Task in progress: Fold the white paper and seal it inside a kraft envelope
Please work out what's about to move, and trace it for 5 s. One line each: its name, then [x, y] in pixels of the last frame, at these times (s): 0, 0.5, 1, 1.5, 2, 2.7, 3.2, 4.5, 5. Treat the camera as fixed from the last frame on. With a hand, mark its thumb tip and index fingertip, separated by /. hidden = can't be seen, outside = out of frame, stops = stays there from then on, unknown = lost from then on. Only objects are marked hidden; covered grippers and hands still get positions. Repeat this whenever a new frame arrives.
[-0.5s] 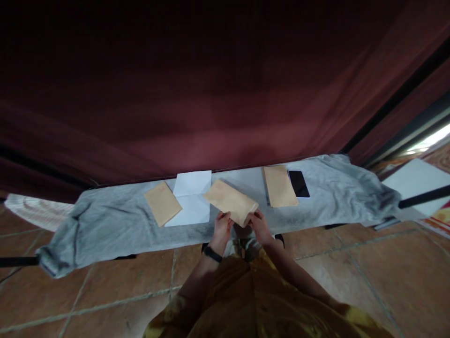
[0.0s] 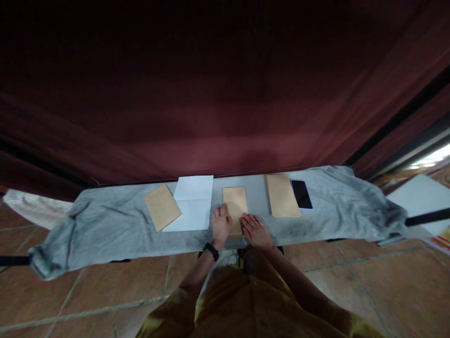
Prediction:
kraft envelope: [236, 210] [235, 211] [235, 209] [235, 212] [235, 210] [235, 211] [236, 210] [243, 202] [237, 208]
left hand: [228, 216]/[226, 205] [247, 202]/[246, 191] [243, 218]/[245, 208] [236, 241]/[238, 228] [231, 234]/[236, 228] [251, 225]/[250, 214] [247, 240]/[254, 229] [243, 222]/[242, 220] [228, 229]/[227, 217]
right hand: [245, 229]/[239, 219] [244, 229]/[239, 219] [245, 231]/[239, 225] [245, 240]/[241, 227] [247, 234]/[241, 226] [241, 247]/[237, 235] [243, 244]/[238, 230] [247, 221]/[238, 222] [245, 224]/[240, 217]

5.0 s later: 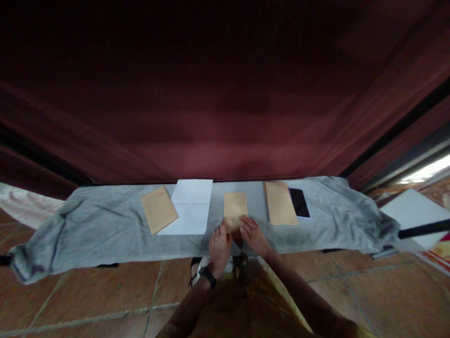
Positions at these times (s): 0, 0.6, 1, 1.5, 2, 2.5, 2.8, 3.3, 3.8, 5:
kraft envelope: [236, 214] [237, 215] [236, 213] [238, 213] [238, 214] [274, 198] [277, 200] [281, 204] stops
white paper sheet: [190, 206] [190, 206] [190, 206] [190, 206] [190, 206] [190, 206] [190, 206] [190, 206] [191, 206] [233, 219]
left hand: [226, 235]/[225, 223] [240, 250]/[244, 235] [241, 250]/[243, 237] [236, 248]/[240, 236] [231, 231]/[229, 226] [269, 217]/[266, 215] unknown
right hand: [244, 231]/[238, 223] [238, 206]/[239, 195] [240, 228]/[237, 216] [245, 252]/[243, 234] [248, 252]/[247, 235] [289, 240]/[293, 225] [303, 243]/[304, 231] [296, 244]/[298, 231] [251, 245]/[245, 234] [252, 235]/[253, 238]

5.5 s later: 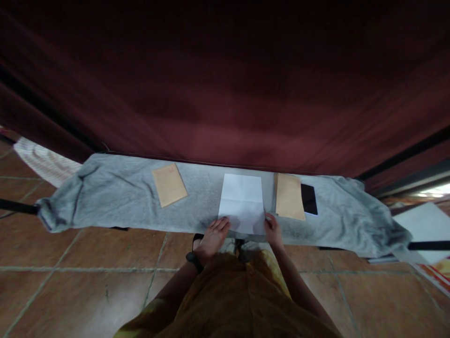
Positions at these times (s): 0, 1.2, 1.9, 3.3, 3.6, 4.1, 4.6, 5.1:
left hand: [223, 231]/[230, 226] [241, 236]/[244, 221] [231, 233]/[238, 225] [241, 190]/[243, 181] [236, 186]/[236, 177] [225, 199]/[223, 189] [226, 221]/[225, 212] [211, 204]/[215, 204]
right hand: [265, 221]/[264, 216] [257, 226]/[260, 213] [259, 237]/[259, 222] [243, 190]/[242, 183] [243, 185]/[245, 178] [251, 190]/[253, 183] [268, 223]/[263, 211] [261, 217]/[258, 215]

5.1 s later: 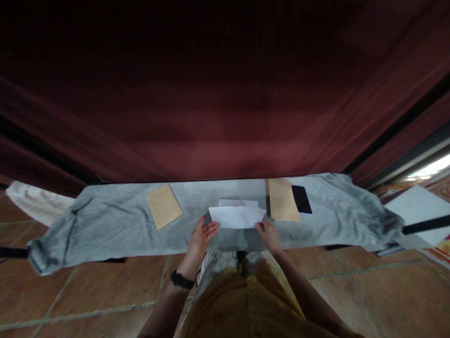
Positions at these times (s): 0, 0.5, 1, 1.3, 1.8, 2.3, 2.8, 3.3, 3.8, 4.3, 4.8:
left hand: [206, 219]/[210, 218] [220, 226]/[215, 213] [237, 220]/[240, 207] [236, 217]/[239, 206] [229, 214]/[226, 203] [244, 214]/[241, 203] [231, 214]/[228, 203] [227, 218]/[222, 208] [224, 220]/[221, 219] [219, 208]/[218, 202] [216, 223]/[210, 208]
right hand: [258, 225]/[255, 223] [260, 225]/[261, 212] [238, 215]/[236, 206] [240, 213]/[239, 205] [249, 215]/[253, 205] [251, 218]/[255, 207] [236, 214]/[236, 204] [251, 223]/[255, 211] [254, 224]/[257, 212] unknown

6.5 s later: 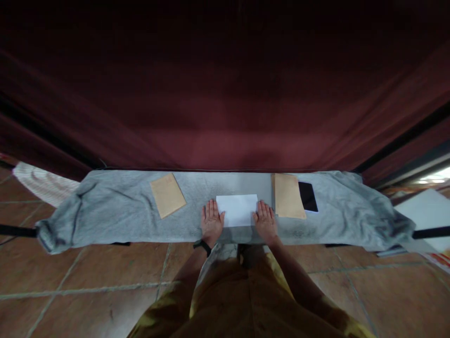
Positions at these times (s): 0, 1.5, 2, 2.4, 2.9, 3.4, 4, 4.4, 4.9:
left hand: [223, 212]/[217, 201] [232, 233]/[242, 219] [226, 225]/[230, 222] [224, 216]/[217, 203] [227, 216]/[227, 205] [237, 223]/[237, 208] [240, 231]/[232, 214] [237, 238]/[225, 218] [240, 223]/[236, 209]
right hand: [255, 214]/[259, 202] [250, 230]/[250, 230] [257, 225]/[255, 216] [252, 215]/[251, 215] [251, 216]/[252, 215] [237, 220]/[231, 213] [243, 220]/[243, 207] stops

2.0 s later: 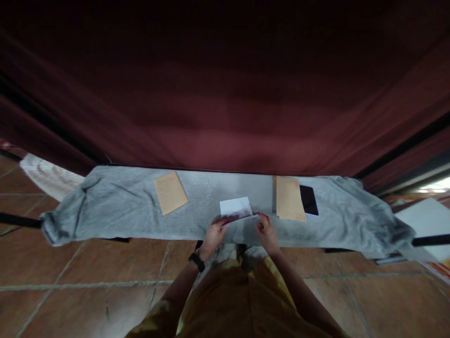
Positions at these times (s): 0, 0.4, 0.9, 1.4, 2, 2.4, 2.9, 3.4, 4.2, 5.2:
left hand: [228, 225]/[231, 222] [226, 216]/[219, 202] [228, 216]/[228, 205] [238, 223]/[238, 208] [241, 232]/[233, 214] [237, 238]/[226, 218] [241, 223]/[237, 209] [232, 218]/[229, 205] [233, 219]/[232, 206] [227, 204]/[227, 208]
right hand: [258, 226]/[256, 217] [253, 216]/[252, 216] [252, 217]/[253, 216] [239, 220]/[232, 213] [244, 221]/[245, 208] [244, 221]/[246, 208] [247, 220]/[246, 208] [237, 215]/[236, 204] [241, 221]/[242, 209] [256, 205]/[255, 207]

